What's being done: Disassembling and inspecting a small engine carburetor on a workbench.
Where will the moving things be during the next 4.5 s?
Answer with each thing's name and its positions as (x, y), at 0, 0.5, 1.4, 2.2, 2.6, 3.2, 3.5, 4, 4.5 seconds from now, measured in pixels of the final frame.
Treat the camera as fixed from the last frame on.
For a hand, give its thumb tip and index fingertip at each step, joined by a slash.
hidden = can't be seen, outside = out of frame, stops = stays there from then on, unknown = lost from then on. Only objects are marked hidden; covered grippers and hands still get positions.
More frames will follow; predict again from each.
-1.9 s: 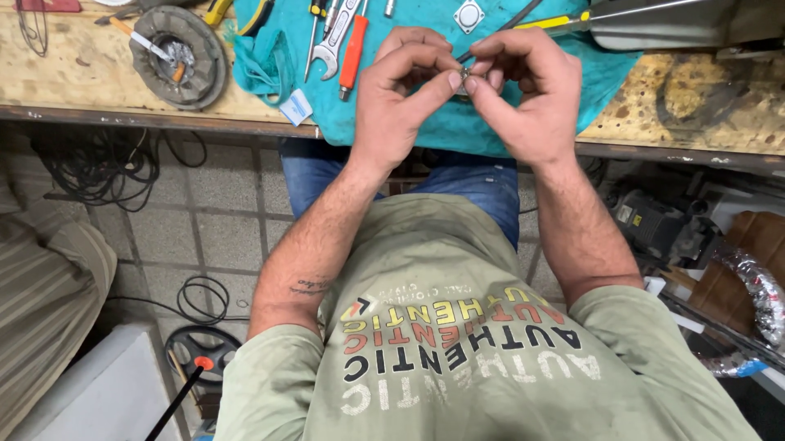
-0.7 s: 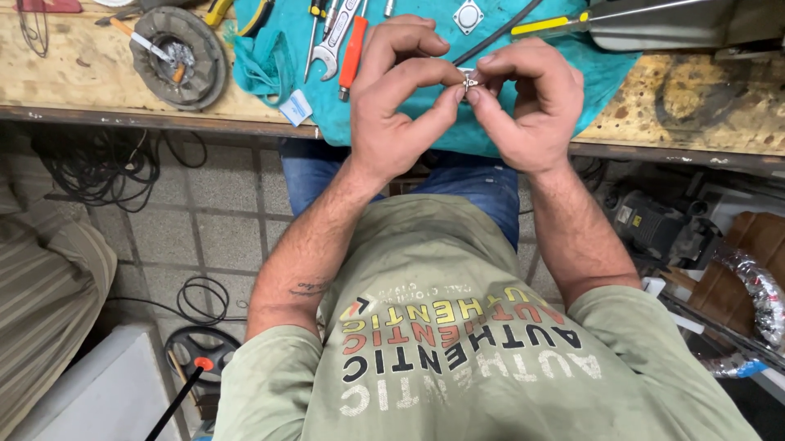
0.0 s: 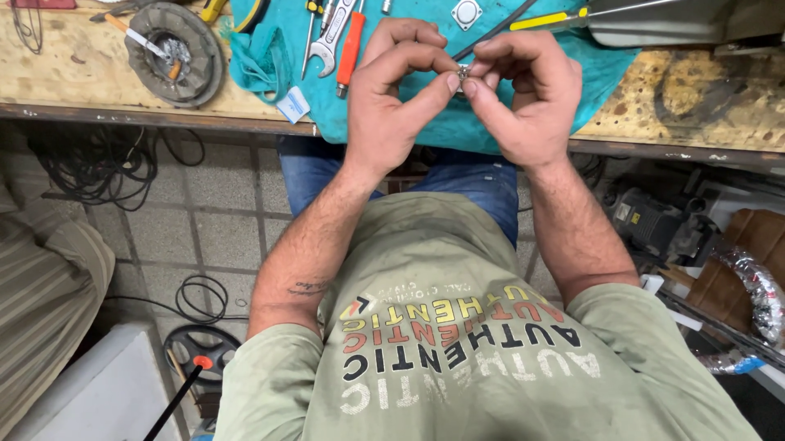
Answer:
right hand: (470, 85)/(488, 52) (470, 80)/(488, 44) (470, 80)/(473, 67) (471, 85)/(467, 76) (468, 88)/(465, 75) (469, 84)/(466, 64) (469, 87)/(466, 64) (495, 100)/(485, 74) (490, 124)/(475, 75)

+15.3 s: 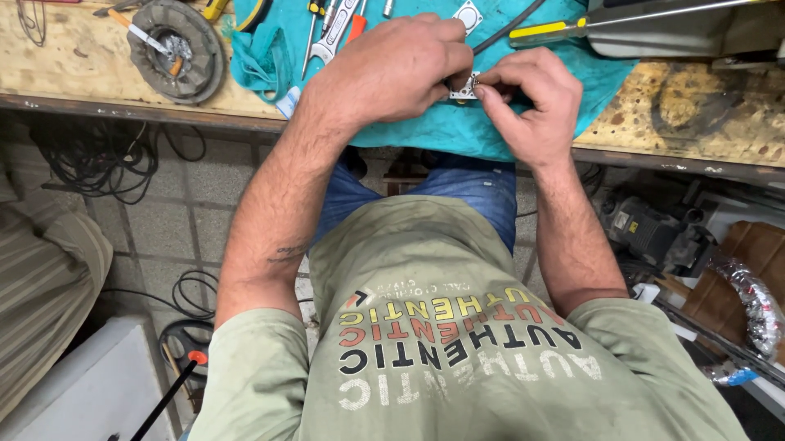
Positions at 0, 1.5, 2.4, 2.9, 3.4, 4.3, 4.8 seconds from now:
orange-handled flat screwdriver: (358, 23) (358, 23) (360, 38) (350, 12) (266, 20) (417, 31) (429, 32)
left hand: (446, 87)/(446, 78) (432, 84)/(438, 65) (365, 63)/(333, 46) (354, 45)/outside (288, 23)/outside (379, 0)/outside (394, 4)/(411, 4)

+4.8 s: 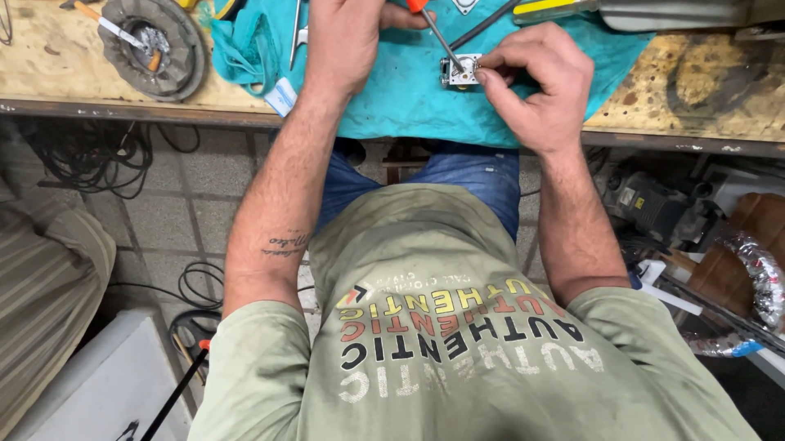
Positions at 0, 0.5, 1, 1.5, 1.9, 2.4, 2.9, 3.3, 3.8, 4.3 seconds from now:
orange-handled flat screwdriver: (422, 11) (417, 9) (394, 19) (315, 116) (323, 129) (299, 152) (325, 132) (311, 142) (321, 160) (354, 145)
left hand: outside outside outside (299, 132)/(270, 139) (312, 141)/(295, 120) (297, 164)/(290, 152) (320, 146)/(314, 118) (299, 158)/(298, 130) (318, 174)/(317, 147) (345, 158)/(357, 145)

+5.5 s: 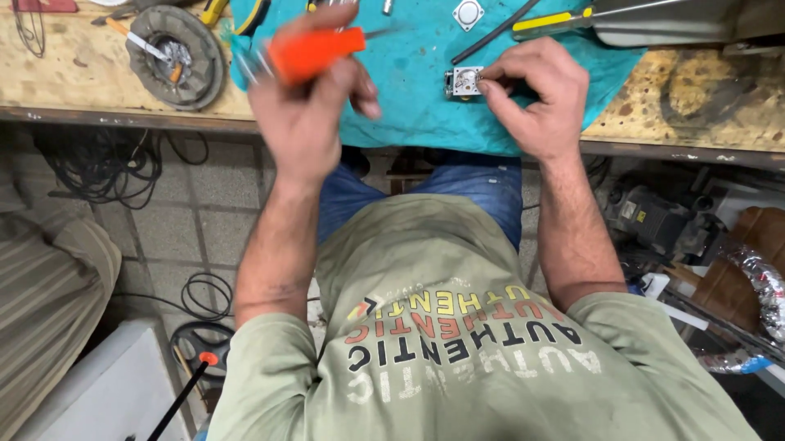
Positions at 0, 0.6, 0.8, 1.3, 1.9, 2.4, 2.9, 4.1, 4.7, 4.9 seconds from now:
orange-handled flat screwdriver: (346, 43) (422, 25) (431, 32) (437, 34) stops
left hand: (350, 70)/(340, 28) (404, 7)/(422, 10) (413, 5)/(433, 21) (417, 2)/(437, 24) (421, 5)/(439, 27) (422, 8)/(440, 29) (417, 5)/(436, 26) (429, 4)/(443, 25) stops

